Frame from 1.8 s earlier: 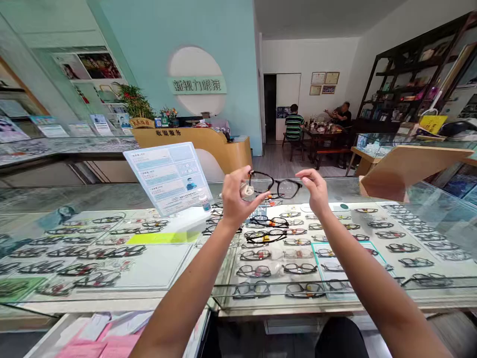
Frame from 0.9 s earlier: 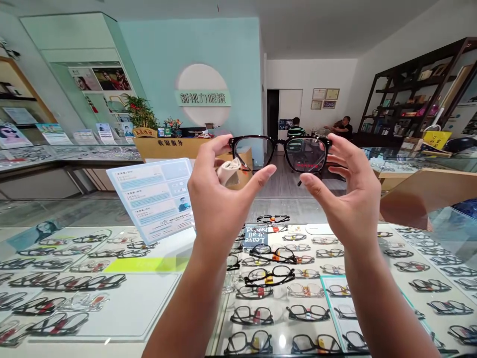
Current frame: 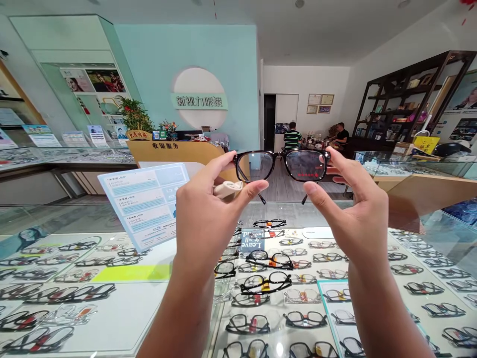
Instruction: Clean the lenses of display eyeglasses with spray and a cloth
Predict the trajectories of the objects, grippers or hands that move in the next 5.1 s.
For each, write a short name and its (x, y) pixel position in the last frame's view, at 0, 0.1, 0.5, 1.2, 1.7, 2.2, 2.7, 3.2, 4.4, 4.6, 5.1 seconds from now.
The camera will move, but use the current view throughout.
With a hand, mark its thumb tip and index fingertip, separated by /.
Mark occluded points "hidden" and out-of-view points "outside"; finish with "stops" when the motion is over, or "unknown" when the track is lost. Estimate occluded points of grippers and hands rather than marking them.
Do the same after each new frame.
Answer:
black-framed eyeglasses: (282, 165) (282, 164) (273, 167) (277, 171) (284, 169) (287, 169) (291, 169) (292, 168) (297, 167) stops
beige cleaning cloth: (228, 188) (229, 187) (217, 189) (223, 193) (232, 191) (238, 189) (245, 189) (245, 187) (245, 192) stops
left hand: (265, 181)/(237, 154) (266, 181)/(238, 154) (257, 181)/(230, 155) (267, 187)/(232, 155) (268, 186)/(242, 159) (273, 186)/(245, 157) (279, 189)/(253, 160) (281, 185)/(252, 154) (288, 185)/(246, 144) (290, 184)/(245, 141) (290, 184)/(249, 143)
right hand: (309, 185)/(323, 146) (309, 186)/(323, 147) (301, 187)/(315, 153) (305, 193)/(314, 164) (311, 189)/(326, 152) (312, 190)/(328, 150) (317, 192)/(333, 148) (321, 192)/(340, 144) (350, 161)/(344, 153) stops

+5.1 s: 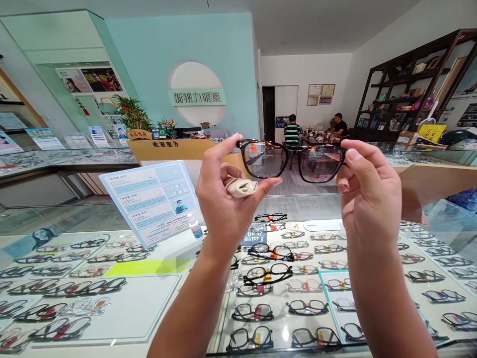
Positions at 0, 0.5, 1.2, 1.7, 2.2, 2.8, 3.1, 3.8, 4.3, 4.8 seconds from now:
black-framed eyeglasses: (293, 161) (293, 160) (290, 164) (289, 162) (302, 167) (310, 144) (273, 195) hidden hidden hidden
beige cleaning cloth: (241, 187) (243, 186) (236, 188) (238, 184) (265, 223) (264, 221) (218, 184) (219, 200) (229, 214) (230, 216)
left hand: (284, 177)/(241, 137) (282, 175)/(241, 135) (289, 188)/(235, 153) (277, 176)/(237, 157) (264, 163)/(284, 177) (281, 169)/(275, 175) (251, 177)/(228, 181) (250, 198)/(235, 200) (242, 208)/(221, 207) (251, 228)/(226, 223)
right hand: (346, 151)/(341, 146) (346, 152)/(342, 148) (345, 152)/(342, 155) (344, 152)/(340, 157) (298, 189)/(295, 184) (305, 178)/(306, 175) (273, 207)/(276, 208) (268, 234)/(267, 235) (273, 250)/(273, 247) (271, 254)/(270, 251)

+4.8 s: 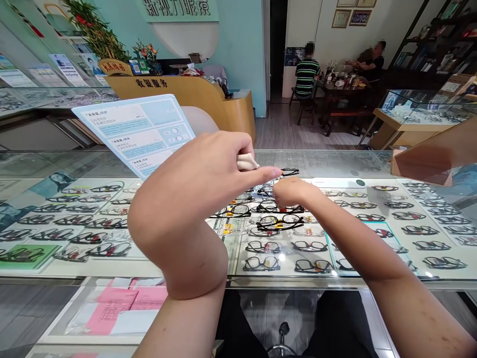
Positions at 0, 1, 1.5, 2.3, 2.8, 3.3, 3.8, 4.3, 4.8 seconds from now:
clear-framed eyeglasses: hidden hidden (320, 73) (296, 149) (283, 157) (280, 160) (288, 158) (294, 152) (298, 146)
beige cleaning cloth: (247, 161) (244, 153) (260, 129) (268, 141) (264, 138) (263, 144) (262, 133) (215, 97) (206, 94)
left hand: (274, 179)/(243, 169) (274, 155)/(261, 173) (310, 124)/(294, 140) (291, 139)/(273, 166) (294, 138)/(276, 160) (288, 153)/(272, 168) (310, 132)/(275, 156) (247, 102)/(230, 121) (239, 94)/(219, 113)

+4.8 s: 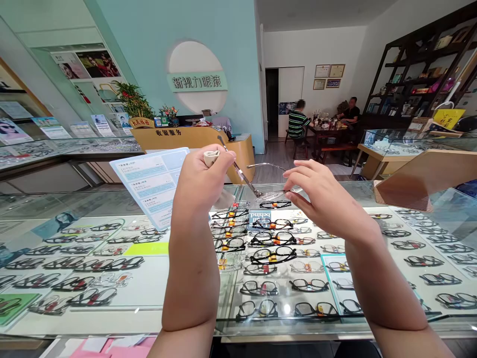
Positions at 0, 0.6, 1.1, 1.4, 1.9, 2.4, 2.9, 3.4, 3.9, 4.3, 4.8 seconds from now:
clear-framed eyeglasses: (268, 189) (289, 146) (317, 138) (335, 132) (334, 150) (308, 193) (299, 200) (282, 207) (269, 213) (283, 207) (291, 200)
beige cleaning cloth: (212, 159) (232, 178) (266, 176) (252, 171) (180, 194) (196, 208) (259, 239) (256, 249) (240, 238) (230, 231) (219, 223)
small spray bottle: hidden hidden (200, 213) (200, 213) (200, 213) (192, 208) (253, 214) (253, 222) (258, 225) (266, 223) (211, 191)
left hand: (233, 157)/(220, 169) (241, 147)/(252, 137) (286, 176)/(284, 177) (278, 162)/(273, 165) (189, 192)/(190, 193) (207, 209)/(203, 210) (266, 215)/(262, 209) (248, 200)/(259, 225) (263, 210)/(260, 226) (270, 216)/(264, 231) (223, 190)/(216, 188)
right hand: (288, 193)/(287, 197) (294, 166)/(299, 169) (317, 142)/(304, 143) (340, 137)/(312, 132) (341, 151)/(312, 152) (308, 198)/(309, 196) (299, 201)/(300, 200) (283, 214)/(284, 214) (274, 225)/(276, 224) (285, 210)/(284, 211) (294, 202)/(293, 203)

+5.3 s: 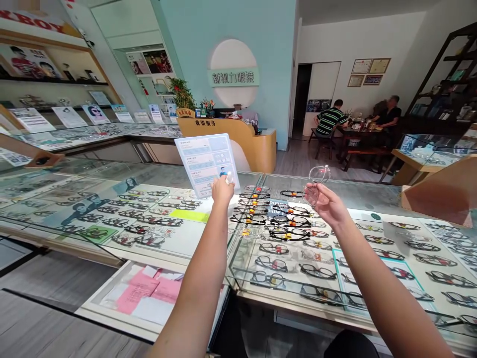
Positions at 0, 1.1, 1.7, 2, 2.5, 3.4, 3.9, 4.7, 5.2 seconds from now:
beige cleaning cloth: (229, 179) (272, 192) (293, 206) (297, 207) (300, 205) (300, 208) (300, 203) (292, 205) (299, 205)
small spray bottle: (224, 179) (235, 191) stops
left hand: (234, 183)/(230, 180) (273, 182)/(267, 173) (298, 188)/(292, 189) (299, 189)/(295, 192) (300, 190)/(291, 190) (302, 190)/(296, 191) (297, 190)/(293, 187) (295, 184)/(290, 192) (297, 187)/(293, 195)

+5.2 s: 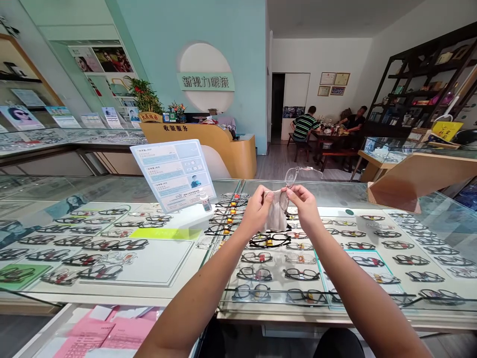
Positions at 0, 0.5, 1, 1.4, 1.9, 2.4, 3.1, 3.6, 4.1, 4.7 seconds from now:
left hand: (274, 192)/(270, 201) (283, 198)/(279, 197) (278, 196)/(278, 197) (283, 198)/(278, 193) (284, 197)/(283, 207) (284, 204)/(285, 198) (285, 201)/(287, 203) (286, 201)/(288, 205) (285, 202)/(287, 208) (293, 210)/(287, 212)

